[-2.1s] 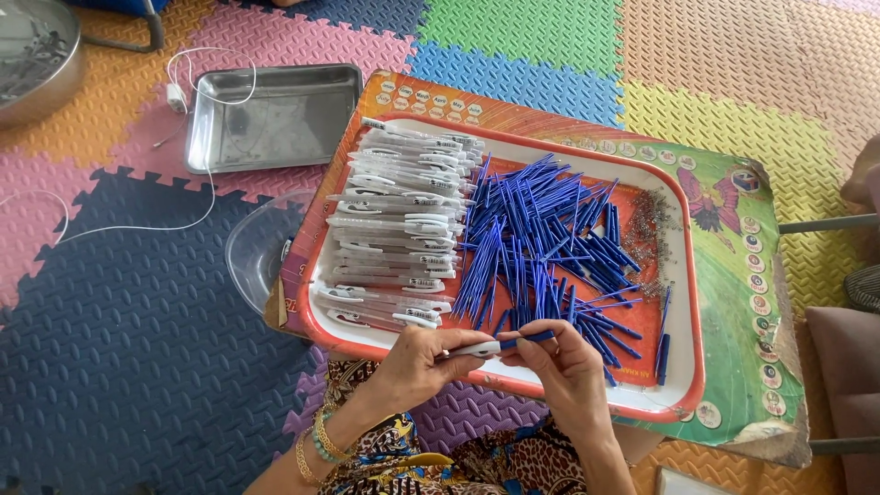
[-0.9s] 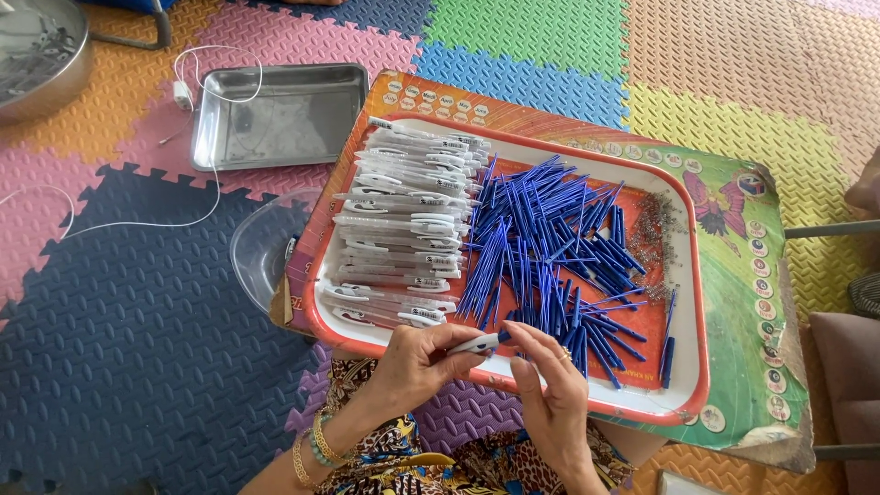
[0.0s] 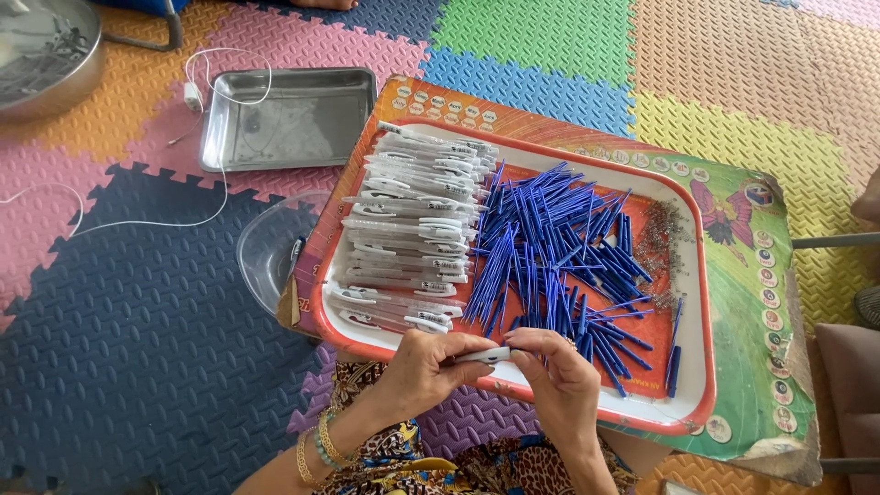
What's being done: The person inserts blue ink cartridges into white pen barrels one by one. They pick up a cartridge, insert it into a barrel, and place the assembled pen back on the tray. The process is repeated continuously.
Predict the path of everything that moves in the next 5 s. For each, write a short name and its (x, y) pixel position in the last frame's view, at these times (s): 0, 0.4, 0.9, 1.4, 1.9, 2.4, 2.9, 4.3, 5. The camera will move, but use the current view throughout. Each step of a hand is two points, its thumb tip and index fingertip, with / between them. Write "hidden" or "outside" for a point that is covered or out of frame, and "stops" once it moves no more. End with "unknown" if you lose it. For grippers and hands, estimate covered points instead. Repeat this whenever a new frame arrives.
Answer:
white pen barrel: (478, 357) (482, 359) (479, 357) (480, 356) (480, 358) (246, 270) hidden hidden hidden
blue pen plunger: (515, 349) (517, 353) (523, 346) (521, 347) (513, 352) (252, 252) hidden hidden hidden
left hand: (491, 372)/(499, 349) (494, 376)/(502, 350) (493, 372)/(501, 349) (492, 371)/(499, 346) (489, 371)/(499, 349) (254, 282)/(239, 267) (289, 247)/(276, 222) (451, 340)/(462, 323) (525, 354)/(527, 327)
right hand: (516, 354)/(514, 343) (525, 352)/(523, 349) (543, 346)/(533, 333) (536, 345)/(535, 336) (523, 366)/(515, 342) (504, 299)/(509, 282) (594, 299)/(595, 290) (671, 308)/(679, 310) (545, 347)/(540, 347)

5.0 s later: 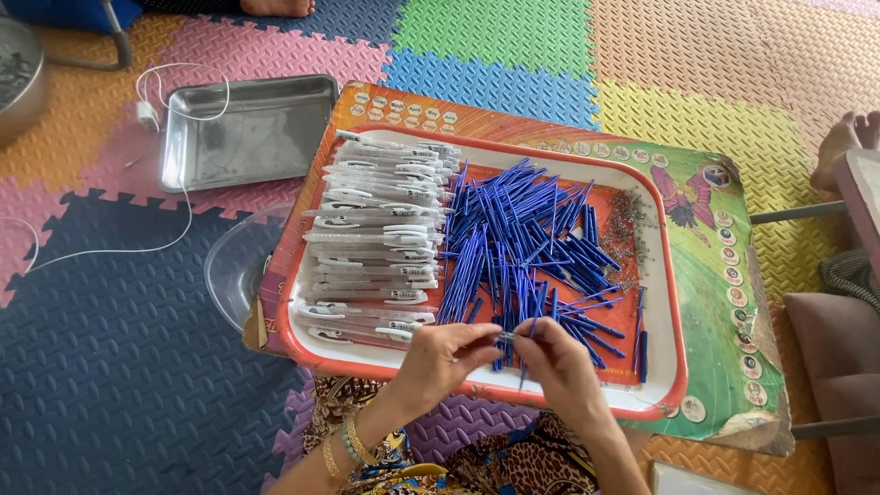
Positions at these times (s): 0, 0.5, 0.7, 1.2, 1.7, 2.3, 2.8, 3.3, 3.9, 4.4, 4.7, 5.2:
thin blue ink cartridge: (527, 353) (546, 329) (548, 330) (537, 333) (520, 339) (475, 287) (463, 286) hidden hidden hidden hidden hidden
white pen barrel: hidden hidden hidden hidden hidden (382, 294) (388, 293) (431, 315) (458, 343) (455, 345) (456, 349) (457, 353)
left hand: (497, 356)/(498, 328) (463, 344)/(467, 327) (463, 345)/(470, 329) (465, 348)/(470, 334) (431, 337)/(432, 317) (389, 305)/(391, 294) (395, 300)/(402, 289) (437, 330)/(444, 305) (462, 353)/(481, 339) (463, 365)/(471, 336) (462, 368)/(473, 343) (477, 372)/(481, 354)
right hand: (518, 346)/(513, 347) (541, 328)/(539, 324) (540, 330)/(536, 326) (533, 332)/(528, 330) (506, 342)/(505, 340) (464, 293)/(462, 288) (442, 289)/(440, 285) (550, 304)/(555, 290) (542, 298)/(553, 271) (559, 354)/(533, 334) (546, 340)/(543, 324) (488, 371)/(485, 359)

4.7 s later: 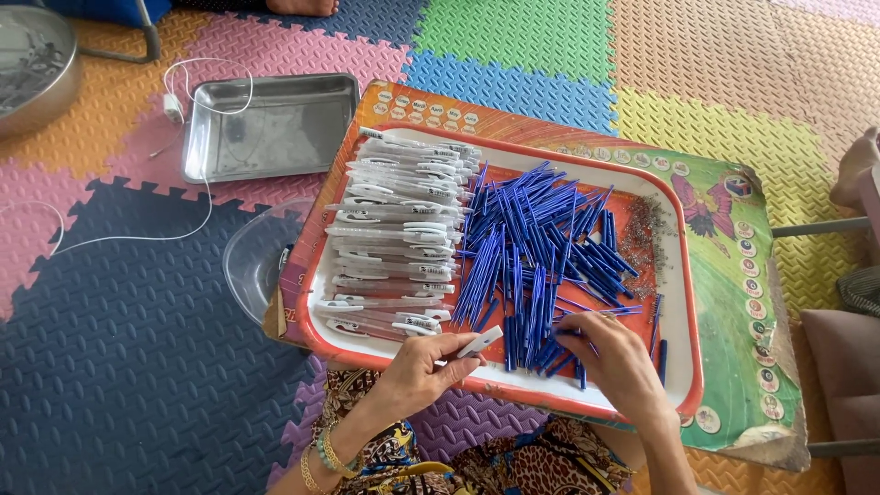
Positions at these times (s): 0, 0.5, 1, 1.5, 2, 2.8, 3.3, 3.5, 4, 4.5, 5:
blue pen plunger: hidden (517, 361) (530, 338) (529, 342) (526, 346) (518, 345) (513, 340) (516, 336) (506, 334) (511, 348) (507, 348)
left hand: (478, 365)/(488, 342) (493, 369)/(497, 353) (467, 361)/(477, 327) (474, 370)/(483, 343) (474, 372)/(484, 348) (472, 370)/(482, 347) (470, 368)/(480, 345) (469, 366)/(475, 341) (473, 363)/(482, 338) (474, 374)/(484, 349) (471, 377)/(479, 349)
right hand: (561, 342)/(559, 327) (502, 370)/(499, 358) (557, 343)/(550, 329) (549, 340)/(541, 336) (543, 342)/(536, 332) (531, 340)/(524, 334) (519, 337)/(525, 318) (530, 345)/(526, 322) (510, 364)/(508, 329) (516, 350)/(509, 341) (513, 349)/(501, 336)

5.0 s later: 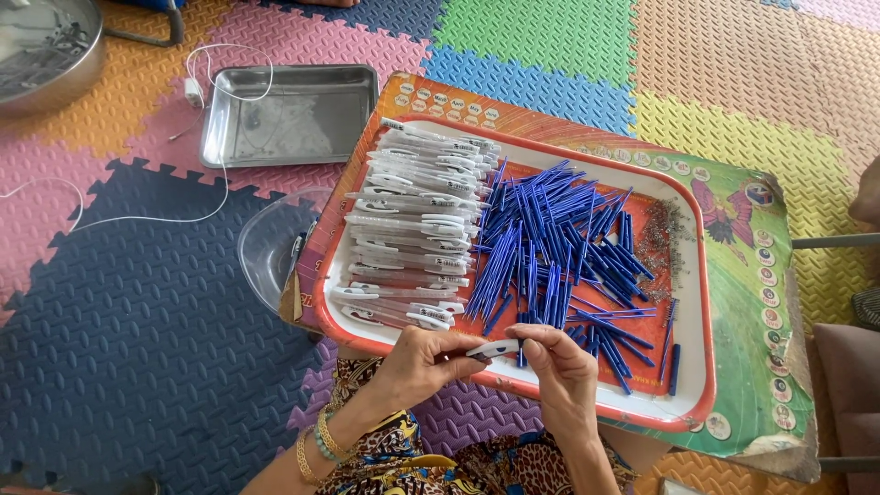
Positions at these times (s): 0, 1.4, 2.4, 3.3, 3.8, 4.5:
white pen barrel: (487, 351) (275, 256) hidden hidden hidden hidden
thin blue ink cartridge: hidden hidden hidden (591, 327) (561, 337) (558, 342)
left hand: (484, 370)/(493, 343) (277, 266)/(266, 247) (489, 338)/(494, 329) (484, 334)/(491, 323) (491, 342)/(496, 330) (416, 310)/(411, 296)
right hand: (527, 344)/(516, 331) (516, 349)/(511, 332) (561, 305)/(573, 295) (560, 336)/(560, 328) (522, 339)/(522, 333) (523, 345)/(529, 338)

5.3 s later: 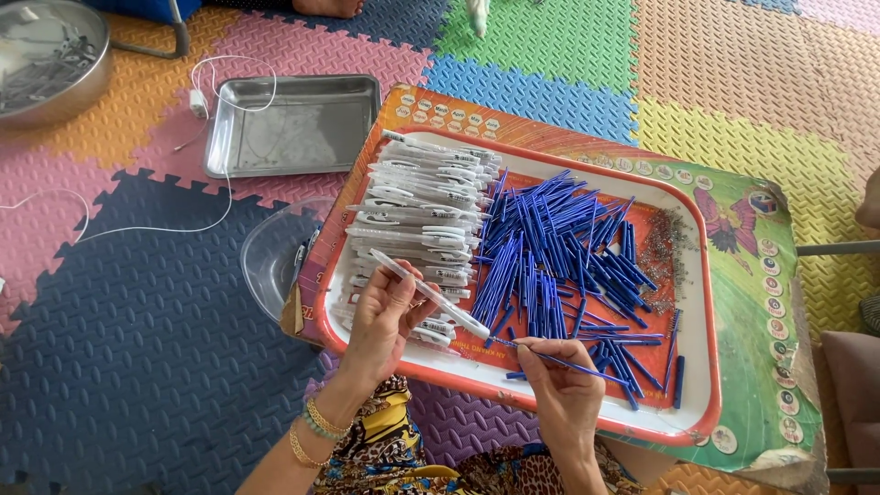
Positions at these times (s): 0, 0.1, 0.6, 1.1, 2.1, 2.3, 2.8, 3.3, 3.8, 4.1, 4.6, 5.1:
thin blue ink cartridge: (557, 360) (556, 361) (545, 370) (571, 337) hidden hidden hidden hidden hidden hidden hidden hidden
white pen barrel: (430, 294) (431, 297) (433, 307) (475, 337) (479, 337) (479, 340) (479, 344) (479, 344) (479, 335) (476, 337) stops
blue pen plunger: hidden hidden hidden (638, 338) (552, 328) (549, 330) (546, 333) (538, 339) (529, 325) (511, 330) stops
left hand: (411, 282)/(412, 273) (412, 284)/(411, 276) (410, 295)/(409, 285) (483, 362)/(478, 311) (484, 352)/(493, 326) (484, 355)/(495, 328) (484, 358)/(497, 330) (487, 357)/(496, 332) (485, 350)/(494, 324) (479, 352)/(489, 324) (474, 357)/(487, 329) (478, 365)/(488, 330)
right hand: (523, 356)/(530, 348) (521, 356)/(528, 348) (495, 363)/(504, 344) (520, 344)/(521, 331) (556, 327)/(547, 322) (561, 326)/(557, 317) (555, 336)/(552, 326) (537, 346)/(530, 331) (536, 349)/(545, 315) (514, 356)/(518, 323) (523, 349)/(519, 324) (508, 353)/(515, 325)

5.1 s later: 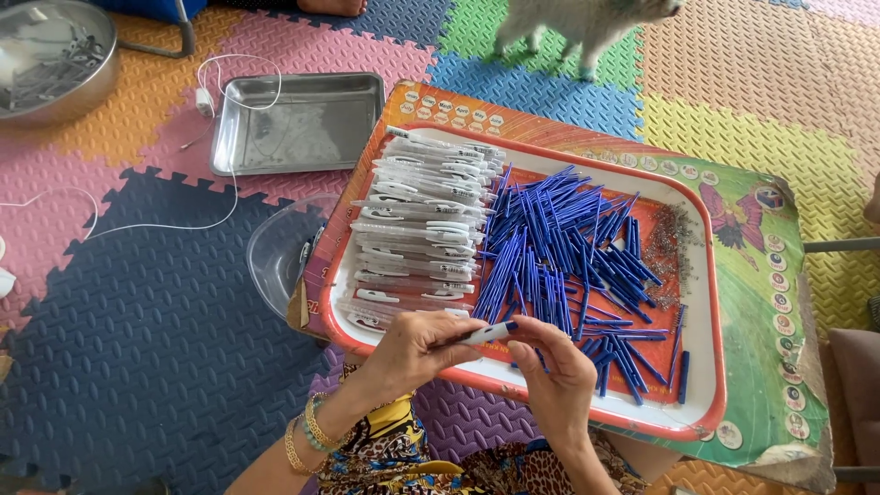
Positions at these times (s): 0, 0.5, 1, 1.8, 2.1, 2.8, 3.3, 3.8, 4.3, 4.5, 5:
white pen barrel: (478, 336) (483, 341) (484, 339) (484, 345) (488, 343) (477, 352) stops
blue pen plunger: (512, 326) (520, 332) (518, 331) (532, 337) (534, 335) (539, 341) (554, 345) (560, 345) (536, 347) (531, 350) (527, 351)
left hand: (481, 358)/(491, 324) (483, 360)/(495, 330) (484, 356)/(496, 329) (486, 361)/(500, 330) (486, 357)/(500, 328) (486, 361)/(505, 342) (489, 366)/(509, 348) (488, 362)/(503, 336) (487, 365)/(500, 342) stops
right hand: (511, 346)/(518, 318) (532, 338)/(522, 323) (526, 347)/(518, 331) (554, 331)/(547, 330) (560, 323)/(552, 338) (575, 331)/(564, 334) (573, 346)/(567, 334) (583, 348)/(574, 336) (553, 351)/(548, 333) (541, 353)/(537, 335) (531, 355)/(528, 339)

